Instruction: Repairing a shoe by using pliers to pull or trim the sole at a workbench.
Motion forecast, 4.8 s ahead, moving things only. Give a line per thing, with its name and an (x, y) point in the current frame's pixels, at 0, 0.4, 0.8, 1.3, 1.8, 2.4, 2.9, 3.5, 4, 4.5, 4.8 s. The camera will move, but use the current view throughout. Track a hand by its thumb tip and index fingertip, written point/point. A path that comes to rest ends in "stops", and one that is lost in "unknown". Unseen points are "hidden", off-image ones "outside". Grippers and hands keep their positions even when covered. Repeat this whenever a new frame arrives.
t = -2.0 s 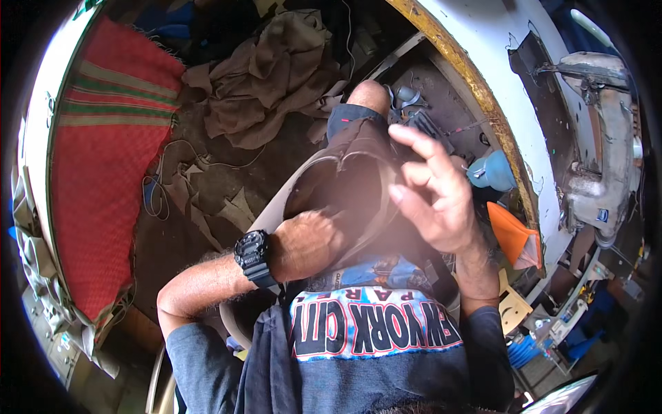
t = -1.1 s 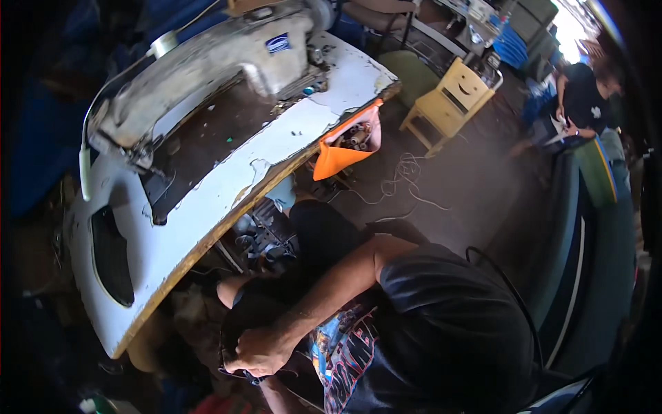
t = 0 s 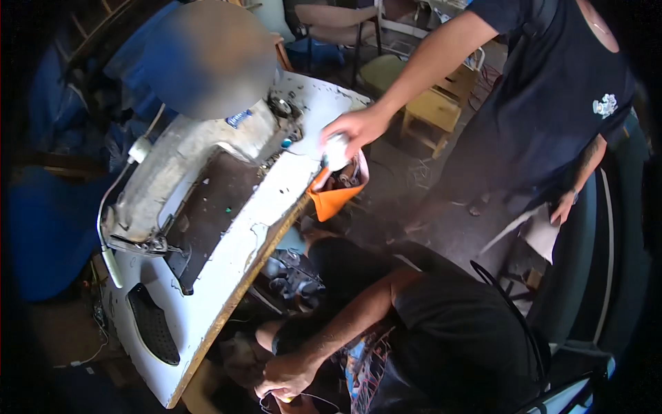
brown leather boot: (302, 393) (311, 392) (312, 393) (301, 375) (301, 375) (303, 381) (305, 373) (306, 375) (303, 377) stops
white thread spool with blue label: (336, 151) (336, 151) (336, 151) (336, 151) (247, 202) (261, 216) (303, 168) (306, 173) (307, 179) (313, 189) (317, 190)
left hand: (296, 377)/(279, 368) (309, 384)/(292, 380) (310, 388)/(294, 384) (310, 386)/(289, 380) (309, 387)/(285, 381) (300, 385)/(277, 385) (312, 391)/(282, 388) (312, 391)/(282, 390) (309, 389)/(279, 388) stops
right hand: (280, 396)/(267, 397) (284, 390)/(269, 391) (284, 397)/(268, 392) (232, 218)/(223, 178) (241, 214)/(224, 197) (262, 222)/(250, 200) (298, 185)/(289, 149) (303, 190)/(283, 169) (306, 179)/(279, 180) (304, 181)/(287, 186) (306, 181)/(290, 188)

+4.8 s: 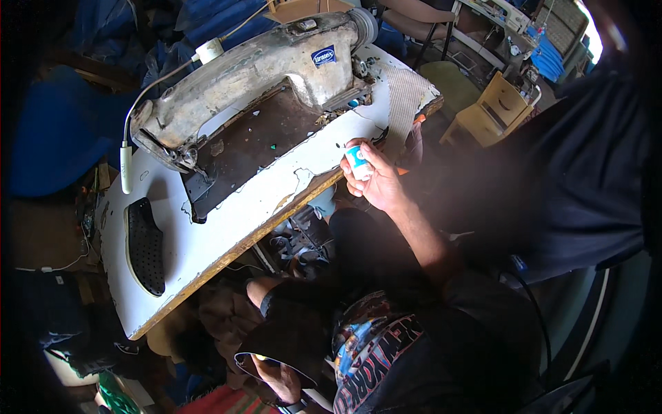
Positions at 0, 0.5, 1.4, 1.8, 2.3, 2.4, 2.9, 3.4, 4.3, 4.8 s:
yellow and black handled awl: (260, 358) hidden hidden hidden hidden hidden hidden hidden (284, 344) (292, 335)
white thread spool with blue label: (359, 162) (361, 199) (416, 141) (413, 142) (414, 142) (412, 142) (411, 142) (420, 147) (402, 161) (402, 161)
left hand: (286, 358)/(255, 349) (282, 364)/(252, 355) (281, 364)/(250, 355) (280, 364)/(249, 355) (279, 362)/(248, 353) (280, 362)/(249, 352) (279, 361)/(248, 350) (276, 358)/(245, 344) (301, 348)/(278, 339) (305, 352)/(293, 346)
right hand: (368, 146)/(350, 147) (361, 191)/(358, 180) (410, 151)/(421, 128) (405, 158)/(418, 126) (414, 146)/(419, 124) (416, 145)/(416, 126) (407, 153)/(406, 133) (420, 147)/(415, 136) (339, 248)/(331, 238) (302, 335)/(288, 328)

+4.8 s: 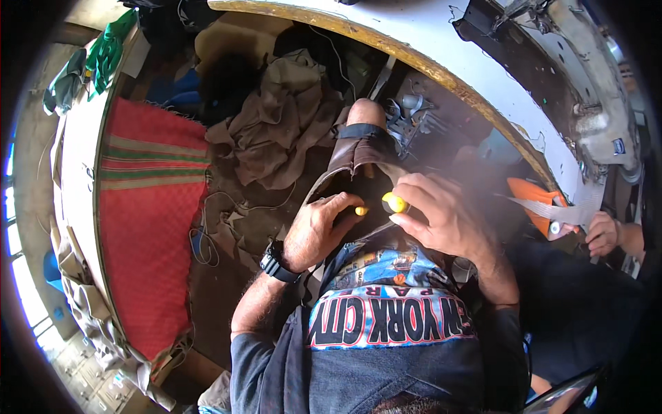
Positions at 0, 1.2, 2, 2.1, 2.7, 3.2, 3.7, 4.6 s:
brown leather boot: (359, 178) (353, 180) (373, 181) (373, 180) (351, 179) (253, 156) (312, 115) (232, 82)
yellow and black handled awl: (394, 203) hidden (430, 177) (431, 177) (366, 152) hidden hidden hidden
yellow-handled pliers: (361, 210) (390, 213) (546, 164) (562, 172) (616, 237) (512, 108) (528, 137) (543, 171)
left hand: (360, 221)/(360, 204) (404, 274)/(420, 254) (330, 185)/(327, 194) (329, 183)/(325, 193) (305, 175)/(318, 165) (187, 161)/(157, 130) (273, 109)/(281, 104) (231, 96)/(224, 90)
right hand: (400, 215)/(404, 195) (376, 219)/(375, 178) (562, 184)/(524, 165) (573, 190)/(547, 163) (615, 223)/(604, 204) (514, 113)/(531, 113) (522, 125)/(537, 120) (543, 146)/(551, 144)

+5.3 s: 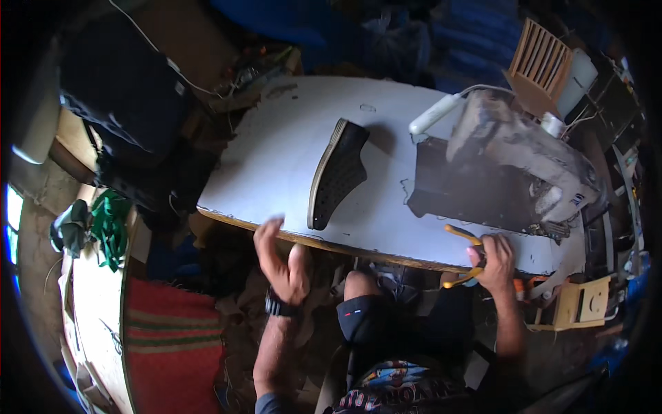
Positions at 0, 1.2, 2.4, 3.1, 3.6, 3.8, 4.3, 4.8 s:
yellow-handled pliers: (471, 259) (465, 295) (464, 310) (468, 294) (458, 306) (428, 328) (449, 324) (450, 345)
black perforated shoe with pale sole: (337, 173) (337, 173) (337, 173) (391, 247) (422, 315) (397, 336) (400, 337) (399, 359)
left hand: (297, 245)/(279, 221) (445, 328)/(440, 303) (291, 255)/(343, 252) (398, 317)/(400, 290) (373, 313)/(400, 292) (343, 302)/(383, 284) (360, 298)/(402, 295) (413, 311)/(429, 323)
right hand: (471, 250)/(483, 246) (464, 303)/(438, 298) (459, 320)/(463, 315) (459, 308)/(459, 308) (439, 328)/(452, 331) (413, 352)/(428, 349) (449, 336)/(453, 323) (461, 352)/(458, 353)

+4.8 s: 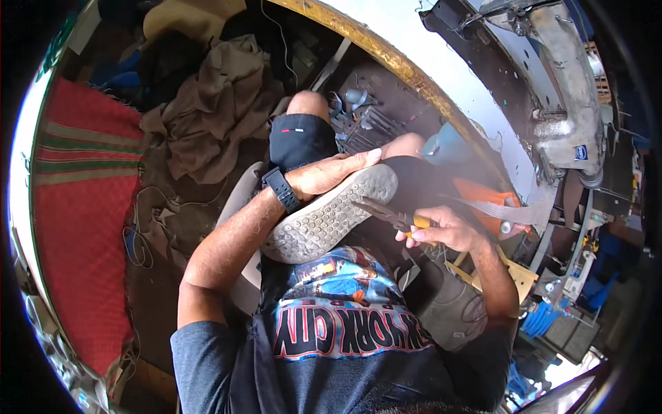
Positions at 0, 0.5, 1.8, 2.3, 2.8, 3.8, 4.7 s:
yellow-handled pliers: (401, 219) (402, 217) (429, 202) (422, 217) (430, 210) (487, 118) (484, 105)
black perforated shoe with pale sole: (331, 214) (331, 221) (330, 212) (328, 211) (333, 215) (323, 195) (321, 186)
left hand: (374, 148)/(385, 178) (375, 159)/(386, 185) (354, 146)/(374, 179) (346, 141)/(370, 177) (366, 155)/(381, 187) (293, 105)/(335, 143) (280, 93)/(321, 123)
right hand: (414, 234)/(406, 236) (412, 233)/(409, 227) (421, 204)/(427, 200) (428, 230)/(434, 219) (447, 221)/(455, 214) (483, 137)/(495, 139) (524, 220)/(527, 222)

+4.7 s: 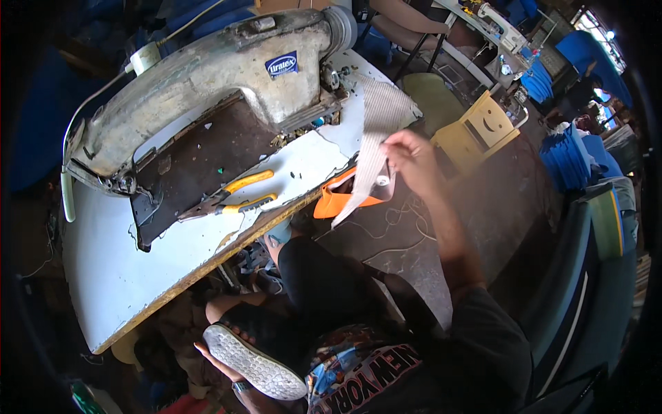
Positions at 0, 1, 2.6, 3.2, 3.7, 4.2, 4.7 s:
yellow-handled pliers: (222, 199) (222, 199) (247, 188) (291, 351) (290, 339) (285, 335) (288, 332)
black perforated shoe with pale sole: (254, 362) (249, 370) (251, 354) (254, 348) stops
beige ribbed fabric strip: (376, 135) (377, 101) (357, 128) stops
left hand: (192, 345)/(222, 325) (185, 357)/(219, 336) (197, 349)/(215, 320) (204, 358)/(218, 328) (214, 351)/(221, 328) (224, 348)/(224, 331) (222, 345)/(225, 331)
right hand: (382, 150)/(385, 147) (382, 121)/(381, 117) (254, 191)/(232, 172) (292, 367)/(292, 366) (295, 357)/(294, 349) (291, 351)/(309, 335) (293, 348)/(312, 334)

